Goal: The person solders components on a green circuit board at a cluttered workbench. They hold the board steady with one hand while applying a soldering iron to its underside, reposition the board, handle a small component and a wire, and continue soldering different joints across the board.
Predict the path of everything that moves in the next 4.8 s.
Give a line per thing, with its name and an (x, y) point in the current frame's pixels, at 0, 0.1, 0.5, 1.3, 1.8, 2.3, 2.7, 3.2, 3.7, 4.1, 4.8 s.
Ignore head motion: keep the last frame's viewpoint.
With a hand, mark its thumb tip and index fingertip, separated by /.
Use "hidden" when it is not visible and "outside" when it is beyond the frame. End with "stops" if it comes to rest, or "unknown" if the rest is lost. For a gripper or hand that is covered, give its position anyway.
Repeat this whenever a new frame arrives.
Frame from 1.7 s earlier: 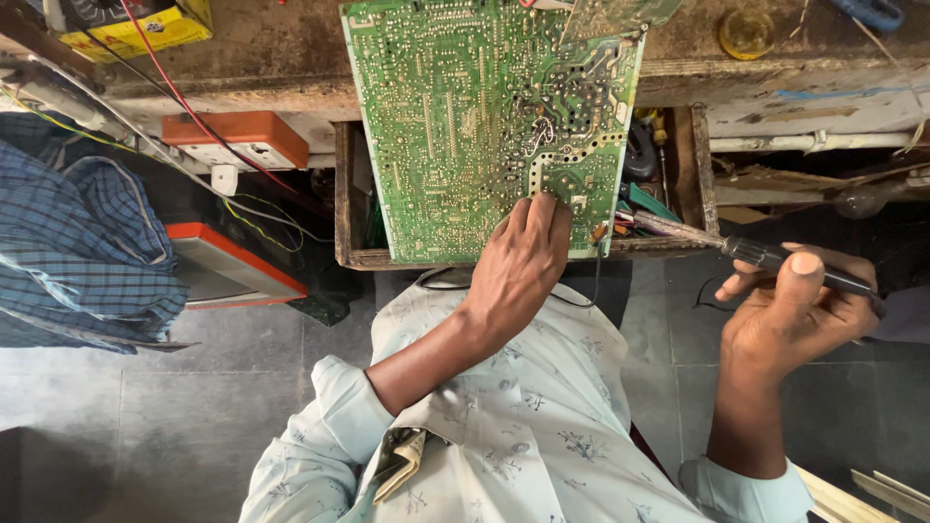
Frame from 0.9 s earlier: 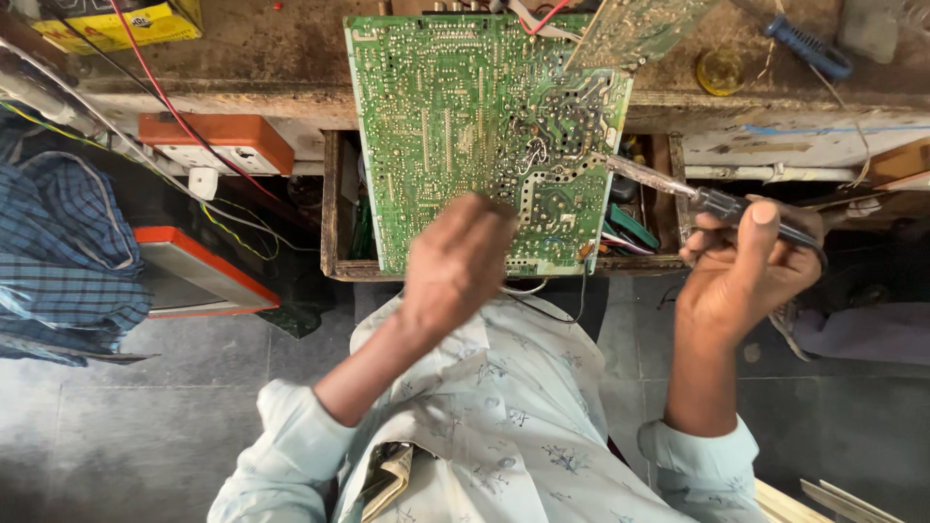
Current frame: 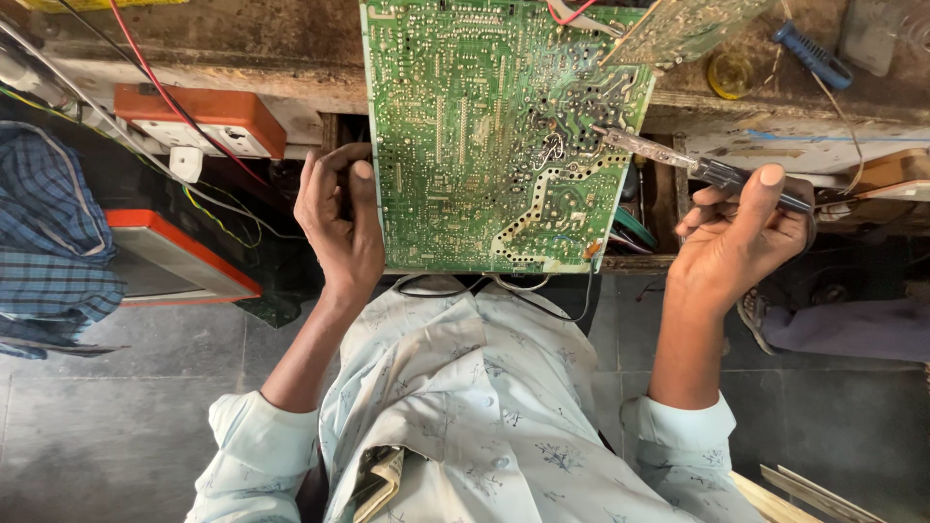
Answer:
soldering iron: (705, 170) (705, 169) (707, 173) (703, 165) (703, 165) (706, 173) (706, 175) (711, 172) (867, 171) outside outside
large green circuit board: (501, 138) (502, 139) (502, 140) (499, 137) (499, 138) (504, 140) (508, 141) (527, 155) stops
left hand: (361, 161)/(365, 153) (362, 161)/(368, 153) (365, 164)/(368, 152) (366, 165)/(367, 152) (364, 168)/(365, 156) (366, 170)/(367, 156) (369, 172)/(372, 157) (358, 96)/(360, 84) outside outside outside
right hand: (777, 172)/(745, 192) (777, 172)/(744, 192) (781, 175)/(751, 192) (780, 165)/(747, 183) (779, 166)/(750, 183) (783, 173)/(759, 187) (778, 181)/(760, 194) (776, 176)/(757, 187) outside/(891, 207) outside outside

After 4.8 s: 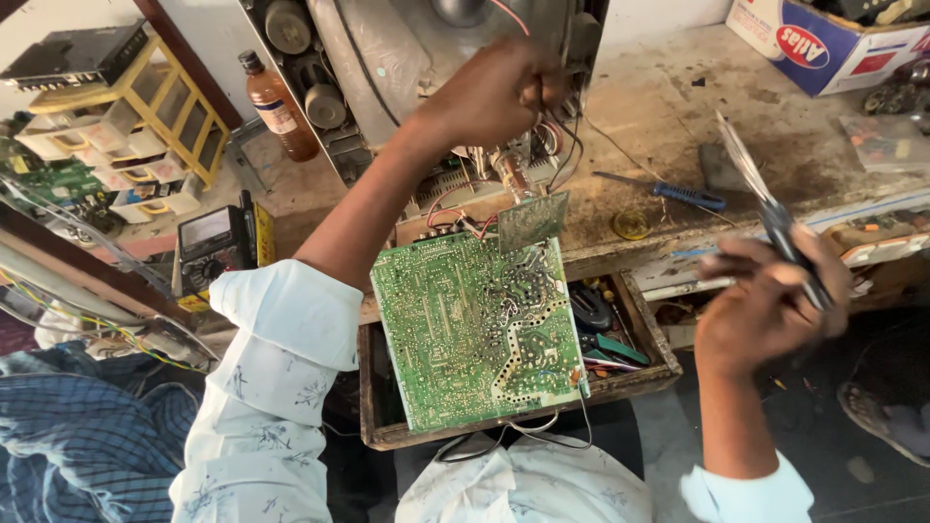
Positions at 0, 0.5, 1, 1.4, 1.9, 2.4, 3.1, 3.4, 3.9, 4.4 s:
soldering iron: (773, 214) (619, 70) (616, 59) (608, 44) (614, 52) (759, 154) (652, 307) (631, 308) (631, 300) (634, 296)
bundle of thin coloured wires: (570, 138) (552, 122) (552, 117) (510, 116) (482, 101) (423, 191) (461, 296) stops
left hand: (525, 107)/(546, 99) (521, 110)/(537, 99) (525, 106)/(547, 95) (454, 148)/(460, 131) (445, 128)/(441, 124) (369, 214)/(365, 207) (513, 359)/(520, 339) (516, 360)/(523, 342) (534, 366)/(535, 347) (535, 352)/(535, 338)
right hand: (785, 268)/(792, 239) (545, 148)/(600, 97) (529, 140)/(587, 73) (536, 129)/(581, 66) (547, 133)/(597, 77) (676, 196)/(717, 165) (591, 357)/(643, 338) (573, 361)/(620, 342) (573, 353)/(623, 331) (584, 346)/(628, 327)

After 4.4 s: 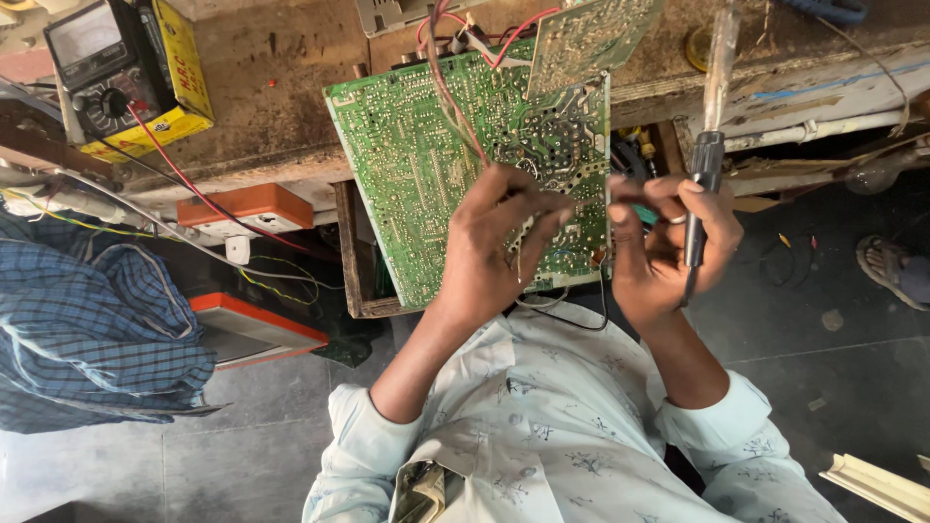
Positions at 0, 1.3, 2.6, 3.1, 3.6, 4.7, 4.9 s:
soldering iron: (709, 145) (681, 161) (664, 173) (671, 166) (670, 163) (721, 159) (717, 162)
bundle of thin coloured wires: (465, 128) (451, 100) (450, 94) (451, 93) (449, 96) (437, 93) (436, 94)
left hand: (560, 216)/(562, 198) (540, 148)/(540, 128) (531, 158)/(537, 122) (530, 159)/(535, 122) (531, 159)/(535, 121) (522, 150)/(523, 120) (522, 147)/(522, 119)
right hand: (621, 209)/(692, 189) (720, 188)/(726, 164) (707, 189)/(701, 196) (721, 192)/(711, 182) (723, 182)/(707, 194) (776, 197)/(760, 179) (769, 198)/(755, 178)

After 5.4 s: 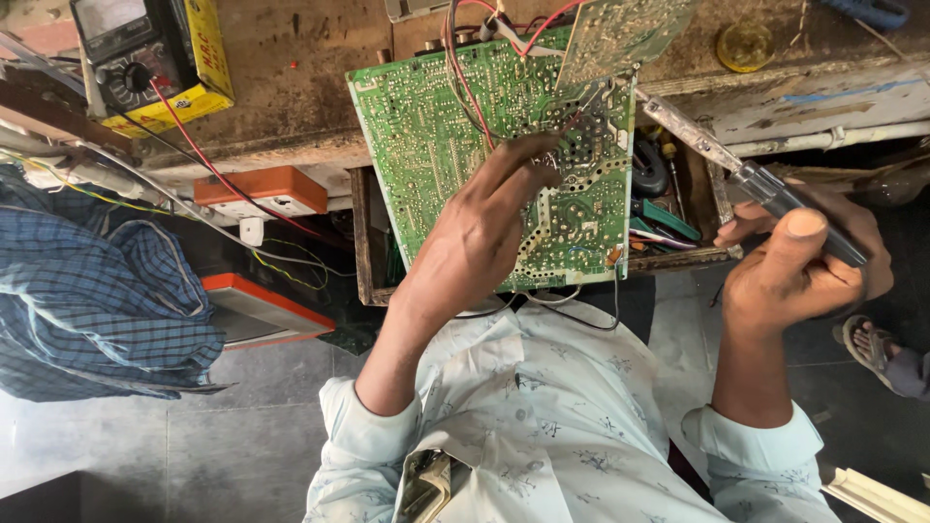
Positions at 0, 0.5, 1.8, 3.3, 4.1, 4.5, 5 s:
soldering iron: (751, 176) (757, 174) (770, 178) (698, 191) (696, 186) (682, 193) (666, 203)
bundle of thin coloured wires: (469, 99) (471, 111) (452, 113) (455, 106) stops
left hand: (509, 217)/(555, 174) (533, 224)/(554, 194) (555, 191)/(557, 178) (565, 162)/(568, 142) (567, 155)/(564, 141) stops
right hand: (799, 214)/(792, 191) (805, 214)/(803, 192) (818, 214)/(801, 199) (750, 213)/(734, 207) (756, 202)/(726, 217) (740, 214)/(709, 228) (707, 234)/(686, 233)

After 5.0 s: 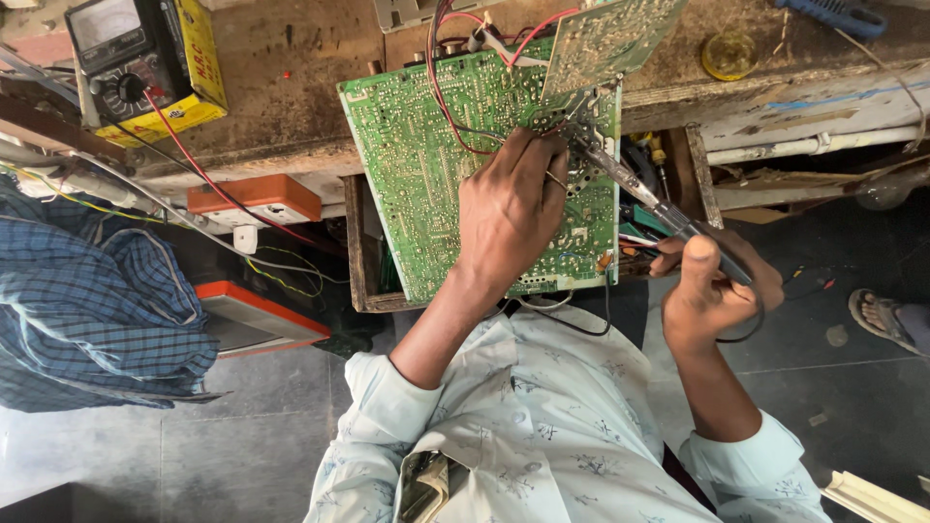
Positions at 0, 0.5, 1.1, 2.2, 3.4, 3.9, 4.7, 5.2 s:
soldering iron: (661, 211) (689, 205) (712, 198) (733, 198) (704, 219) (700, 217) (704, 197) (704, 203)
bundle of thin coloured wires: (448, 113) (446, 113) (444, 111) (464, 129) (458, 130) stops
left hand: (562, 159)/(558, 145) (561, 156)/(558, 146) (559, 156)/(558, 142) (528, 225)/(556, 192) (557, 189)/(559, 175) (559, 184)/(560, 172) stops
right hand: (701, 242)/(681, 240) (742, 235)/(712, 243) (768, 227)/(731, 248) (793, 228)/(760, 231) (760, 242)/(736, 220) (754, 238)/(731, 219) (761, 194)/(747, 212) (761, 208)/(746, 226)

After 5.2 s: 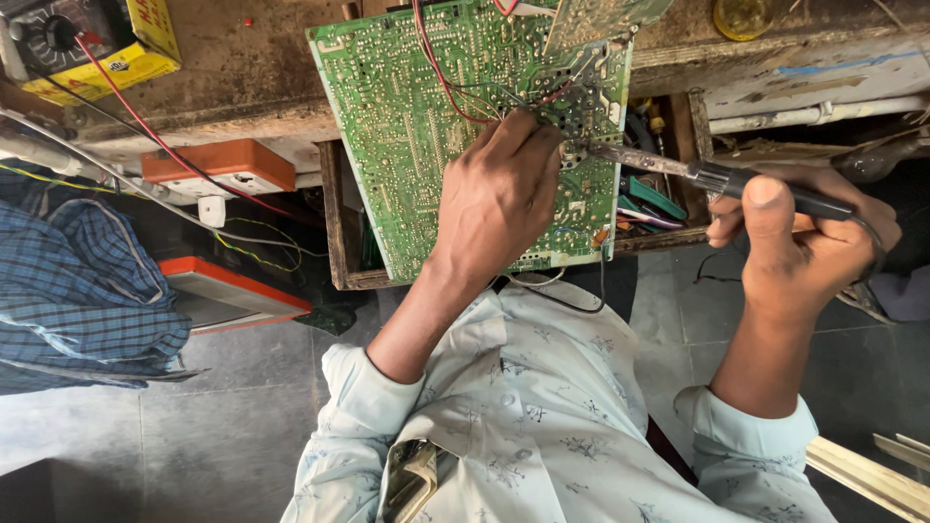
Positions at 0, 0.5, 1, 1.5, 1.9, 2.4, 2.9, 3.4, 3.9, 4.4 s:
soldering iron: (706, 176) (739, 177) (746, 175) (745, 173) (748, 172) (755, 173) (748, 176) (739, 178) (717, 182) (709, 177)
left hand: (556, 152)/(557, 135) (555, 150)/(556, 136) (524, 168)/(545, 125) (489, 242)/(496, 170) (482, 178)/(514, 142) (523, 175)/(562, 144) (550, 175)/(569, 148) (561, 163)/(566, 151) (557, 158)/(559, 150) (557, 158)/(557, 146)
right hand: (767, 182)/(747, 201) (794, 189)/(773, 200) (808, 178)/(778, 196) (806, 181)/(780, 191) (809, 185)/(787, 193) (821, 187)/(794, 197) (808, 183)/(779, 201) (796, 186)/(770, 205) (769, 187)/(745, 207) (762, 183)/(742, 198)

